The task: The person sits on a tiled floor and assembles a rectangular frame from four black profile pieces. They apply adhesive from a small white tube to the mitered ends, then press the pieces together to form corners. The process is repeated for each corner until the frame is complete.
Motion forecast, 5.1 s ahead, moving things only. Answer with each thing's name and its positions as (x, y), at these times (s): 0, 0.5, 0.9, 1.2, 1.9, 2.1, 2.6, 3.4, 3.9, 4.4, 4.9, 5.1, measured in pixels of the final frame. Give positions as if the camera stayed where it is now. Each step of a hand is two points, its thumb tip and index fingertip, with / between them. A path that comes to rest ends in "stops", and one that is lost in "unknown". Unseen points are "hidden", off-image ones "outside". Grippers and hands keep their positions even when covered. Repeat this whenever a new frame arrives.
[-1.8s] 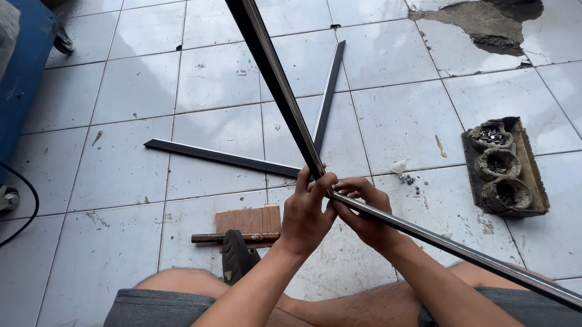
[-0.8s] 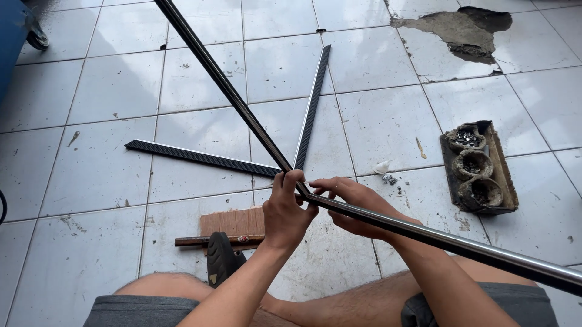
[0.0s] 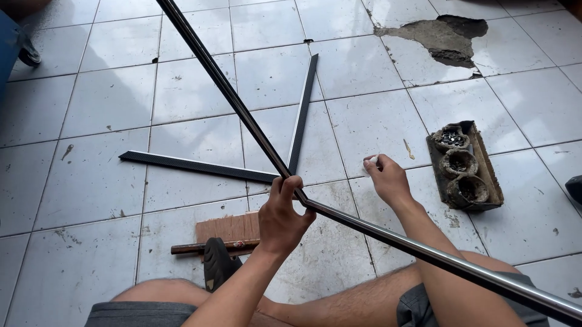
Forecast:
small white glue tube: (372, 163) (340, 187) (344, 196) (343, 195) (341, 196) (341, 195) (351, 177) (333, 187) stops
left hand: (308, 210)/(301, 187) (306, 205)/(303, 190) (309, 208)/(309, 194) (310, 208)/(311, 195) (310, 209)/(312, 195) (311, 209)/(312, 195) (313, 203)/(305, 197) (318, 198)/(292, 205) stops
right hand: (368, 162)/(367, 161) (331, 198)/(327, 192) (332, 206)/(328, 201) (331, 208)/(327, 202) (331, 209)/(328, 204) (331, 209)/(328, 204) (334, 179)/(332, 184) (321, 195)/(333, 202) stops

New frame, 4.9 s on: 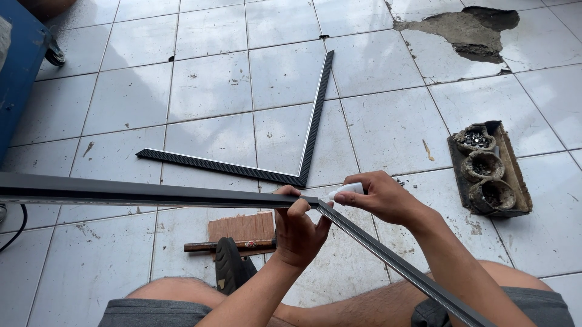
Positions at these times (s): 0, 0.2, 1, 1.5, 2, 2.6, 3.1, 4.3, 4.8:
black L-shaped frame half with silver trim: (316, 203) (316, 203) (310, 198) (303, 192) (328, 199) (330, 209) (326, 204) (307, 199) (310, 190)
small white glue tube: (347, 190) (347, 190) (376, 194) hidden hidden hidden hidden (373, 199) (373, 199)
left hand: (333, 204)/(307, 208) (333, 204)/(307, 208) (321, 199)/(304, 202) (315, 197)/(300, 188) (311, 178)/(286, 164) (316, 190)/(304, 188) (311, 182)/(301, 179) (328, 201)/(304, 175) (321, 196)/(301, 181)
right hand: (333, 197)/(344, 208) (334, 197)/(342, 206) (373, 207)/(370, 195) (327, 234)/(326, 191) (357, 166)/(342, 174) (345, 173)/(336, 185) (348, 167)/(335, 181) (318, 186)/(315, 185) (390, 182)/(381, 163)

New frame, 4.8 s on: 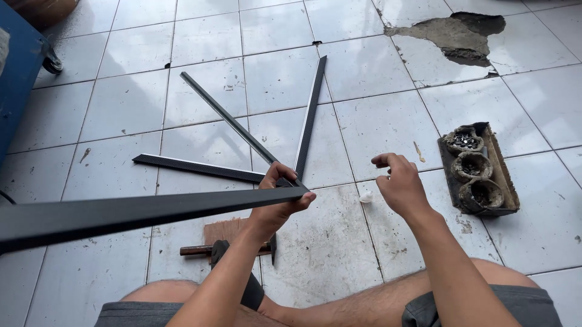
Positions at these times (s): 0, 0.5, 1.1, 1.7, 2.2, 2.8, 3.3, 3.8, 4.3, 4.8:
black L-shaped frame half with silver trim: (304, 191) (314, 194) (325, 198) (326, 199) (325, 198) (323, 195) (320, 195) (323, 198) (332, 202) (304, 206)
small white glue tube: (366, 198) (358, 172) (356, 195) (353, 194) (357, 194) (367, 184) (369, 198) (362, 203) hidden hidden
left hand: (315, 196)/(295, 182) (319, 207)/(301, 187) (331, 217)/(315, 187) (331, 217)/(316, 188) (330, 215)/(314, 187) (329, 213)/(312, 184) (324, 212)/(306, 186) (328, 216)/(312, 188) (337, 225)/(324, 198) (318, 219)/(302, 202)
right hand: (382, 182)/(373, 163) (350, 179)/(345, 171) (346, 210)/(340, 205) (343, 207)/(342, 207) (347, 206)/(349, 209) (352, 189)/(352, 194) (367, 209)/(362, 197) (350, 162)/(358, 176) (314, 200)/(311, 189) (338, 173)/(318, 181)

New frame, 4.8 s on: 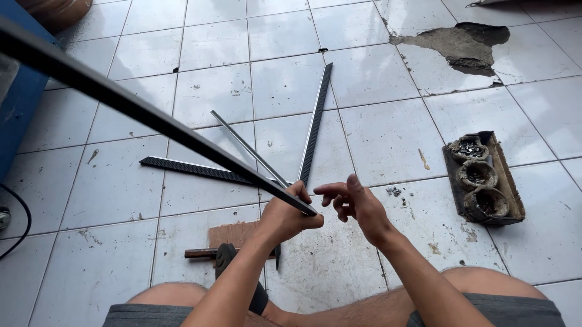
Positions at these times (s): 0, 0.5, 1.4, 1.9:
black L-shaped frame half with silver trim: (312, 211) (307, 205) (329, 209) (340, 202)
left hand: (325, 225)/(309, 207) (321, 213)/(307, 193) (306, 182)/(303, 176) (276, 173)/(280, 172)
right hand: (346, 179)/(326, 187) (332, 185)/(326, 174) (354, 173)/(349, 173) (362, 173)/(351, 174)

